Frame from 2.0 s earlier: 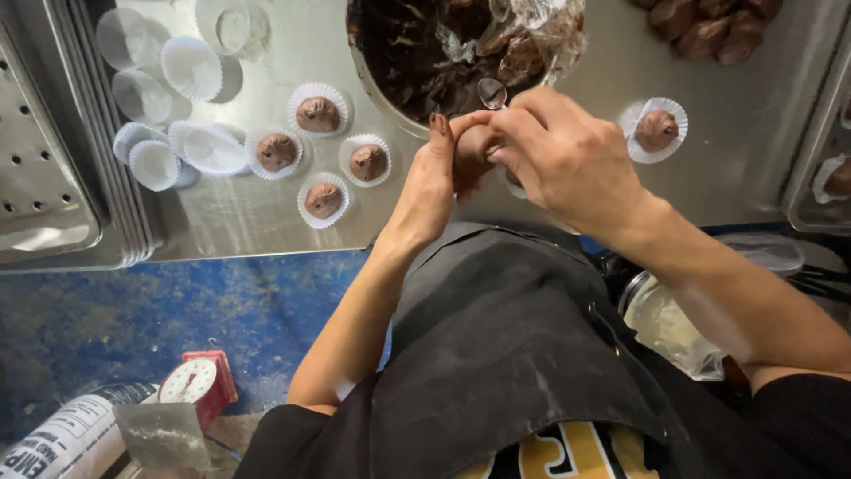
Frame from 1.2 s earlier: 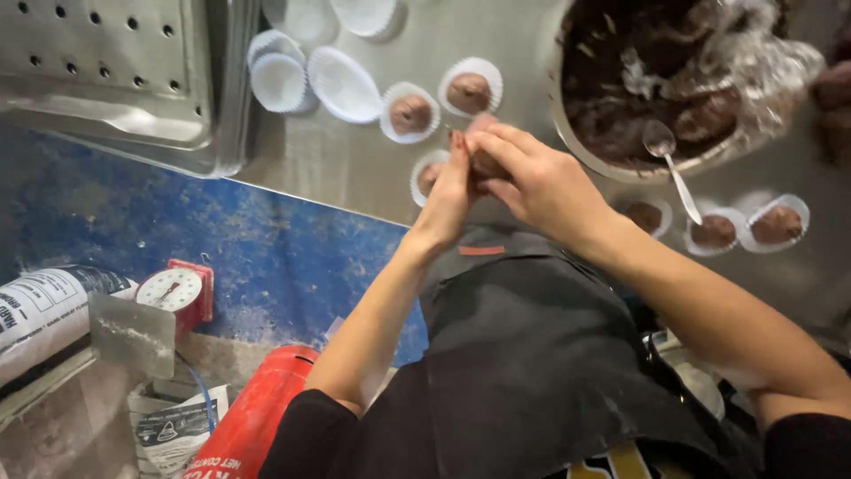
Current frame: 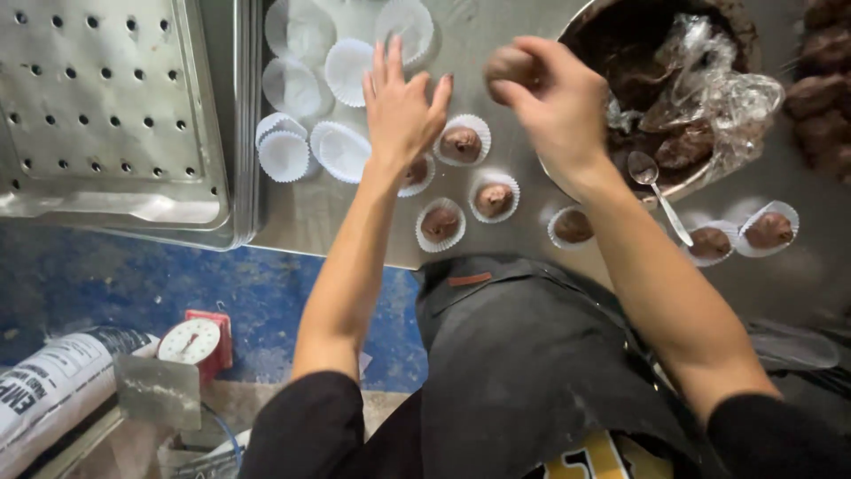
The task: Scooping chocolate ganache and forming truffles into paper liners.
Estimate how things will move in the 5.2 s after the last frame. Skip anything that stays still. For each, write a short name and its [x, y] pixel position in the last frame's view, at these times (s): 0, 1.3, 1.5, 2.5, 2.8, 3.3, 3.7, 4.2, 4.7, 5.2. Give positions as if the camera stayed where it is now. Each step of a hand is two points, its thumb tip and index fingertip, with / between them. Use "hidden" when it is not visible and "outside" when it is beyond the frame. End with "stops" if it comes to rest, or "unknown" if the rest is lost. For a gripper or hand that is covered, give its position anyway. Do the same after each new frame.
metal spoon: [660, 197] [660, 197] [660, 197] hidden hidden hidden [656, 194] [609, 156] [605, 177] [638, 192]
chocolate truffle: [511, 69] [786, 178] [726, 183] stops
chocolate truffle: hidden hidden hidden hidden hidden [708, 268] [554, 248] [551, 212] [550, 213] [589, 172]
white paper liner: [404, 29] [796, 171] [735, 173] stops
left hand: [438, 81]/[431, 72] outside outside [711, 159]/[762, 119] [715, 151]/[741, 111] [609, 118]/[698, 72] [549, 247]/[563, 240] [547, 219]/[554, 207] [547, 208]/[556, 200] [559, 160]/[576, 155]
right hand: [502, 87]/[514, 45] [777, 187]/[820, 166] [748, 181]/[790, 164] [783, 206]/[815, 131] [739, 184]/outside [775, 269]/[795, 267] [677, 209]/[689, 193] [621, 171]/[616, 160] [637, 186]/[621, 179] [669, 222]/[656, 195]

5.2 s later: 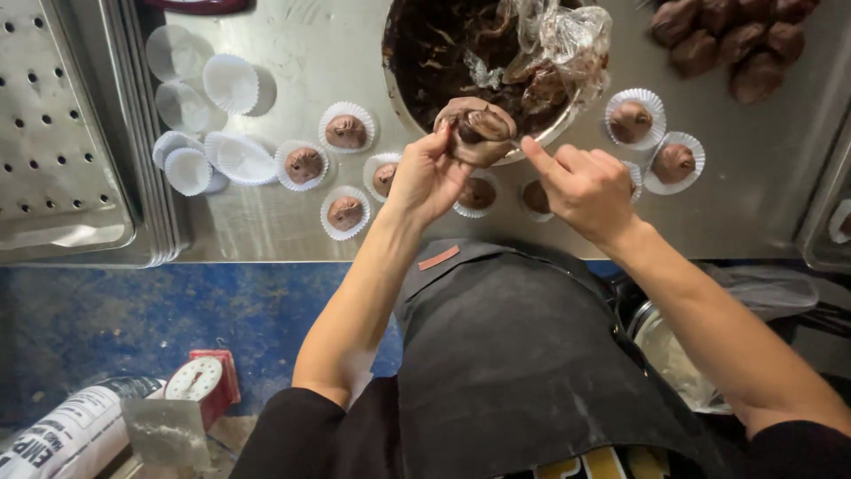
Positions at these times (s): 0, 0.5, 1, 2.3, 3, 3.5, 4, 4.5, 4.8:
metal spoon: [511, 138] [524, 141] [484, 148] hidden hidden hidden hidden hidden hidden
chocolate truffle: [476, 130] [442, 169] [449, 159] [510, 161] [514, 178] [511, 156] [508, 161] [514, 165] [499, 158]
left hand: [443, 122]/[460, 115] [426, 161]/[442, 151] [434, 155]/[450, 137] [511, 166]/[522, 129] [514, 174]/[527, 138] [491, 152]/[499, 128] [481, 168]/[502, 113] [482, 152]/[504, 97] [470, 176]/[493, 122]
right hand: [550, 165]/[525, 138] [545, 152]/[535, 137] [508, 168]/[491, 154] [540, 170]/[544, 166] [531, 186]/[537, 147] [526, 174]/[541, 170] [520, 177]/[526, 162] [510, 184]/[515, 149] [524, 175]/[517, 139]

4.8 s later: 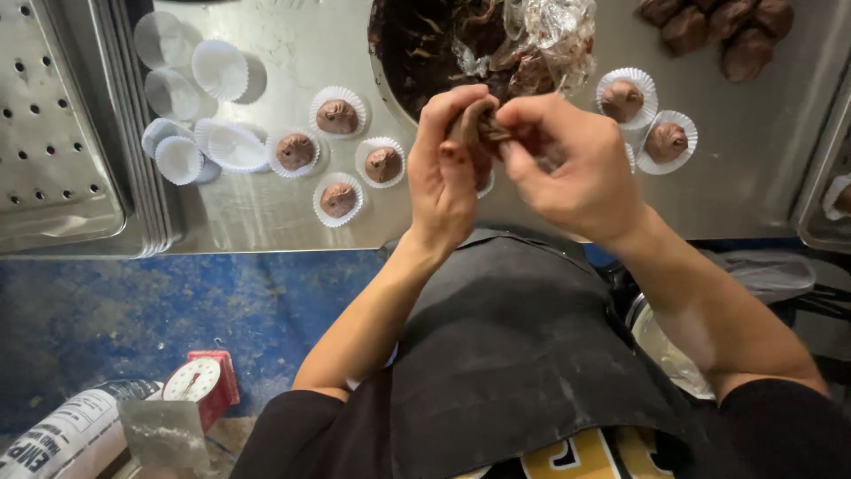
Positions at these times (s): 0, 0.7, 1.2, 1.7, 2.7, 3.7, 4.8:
chocolate truffle: [479, 132] [495, 139] [488, 145] [487, 149] [364, 161] [255, 103] [106, 147]
truffle in paper liner: [338, 200] [338, 200] [338, 200] [338, 200] [338, 200] [338, 200] [113, 227]
white paper liner: hidden hidden hidden hidden hidden [237, 119] [112, 160]
white paper liner: hidden hidden hidden hidden hidden [180, 73] [243, 54]
left hand: [449, 148]/[472, 96] [425, 116]/[497, 104] [438, 109]/[508, 117] [450, 134]/[480, 89] [319, 144]/[339, 106] [164, 96]/[191, 61] [125, 235]/[137, 226]
right hand: [505, 149]/[497, 113] [522, 143]/[526, 132] [511, 145]/[517, 128] [508, 153]/[509, 140] [369, 186]/[335, 132] [233, 118]/[224, 99] [109, 167]/[77, 135]

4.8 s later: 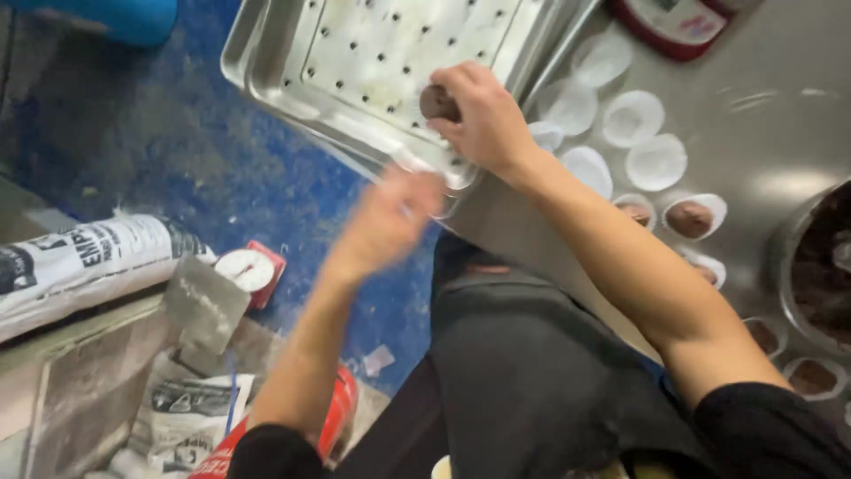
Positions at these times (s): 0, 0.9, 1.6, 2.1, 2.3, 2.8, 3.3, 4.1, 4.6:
chocolate truffle: [440, 104] [409, 100] stops
truffle in paper liner: [634, 214] [582, 176] [421, 181] outside [368, 1] stops
truffle in paper liner: [691, 217] [691, 217] [691, 217] [691, 217] [691, 217] [676, 188] outside outside outside
truffle in paper liner: [706, 271] [640, 238] [415, 45] [443, 22] stops
truffle in paper liner: [419, 186] [333, 79] stops
truffle in paper liner: [762, 337] [762, 337] [762, 337] [762, 337] [762, 337] [762, 337] [762, 337] [762, 337] [717, 277]
truffle in paper liner: [812, 378] [812, 378] [812, 378] [812, 378] [812, 378] [805, 330] [659, 195] outside outside
truffle in paper liner: [833, 361] [833, 361] [833, 361] [833, 361] [833, 361] [833, 361] [833, 361] [833, 361] [811, 321]
white paper liner: [435, 117] [411, 96] stops
left hand: [433, 204]/[437, 196] [582, 231]/[571, 200] [432, 207]/[434, 207] [405, 2]/outside [605, 174]/[617, 163] [680, 225]/[659, 216] outside [596, 131]/[622, 102] [687, 316]/[699, 284]
right hand: [431, 122]/[435, 85] [630, 240]/[653, 220] [423, 69]/[408, 21] [630, 253]/[646, 233] [681, 315]/[696, 308] [763, 325]/[804, 322] [628, 203]/[641, 173] [621, 245]/[637, 230] [784, 306]/[831, 317]

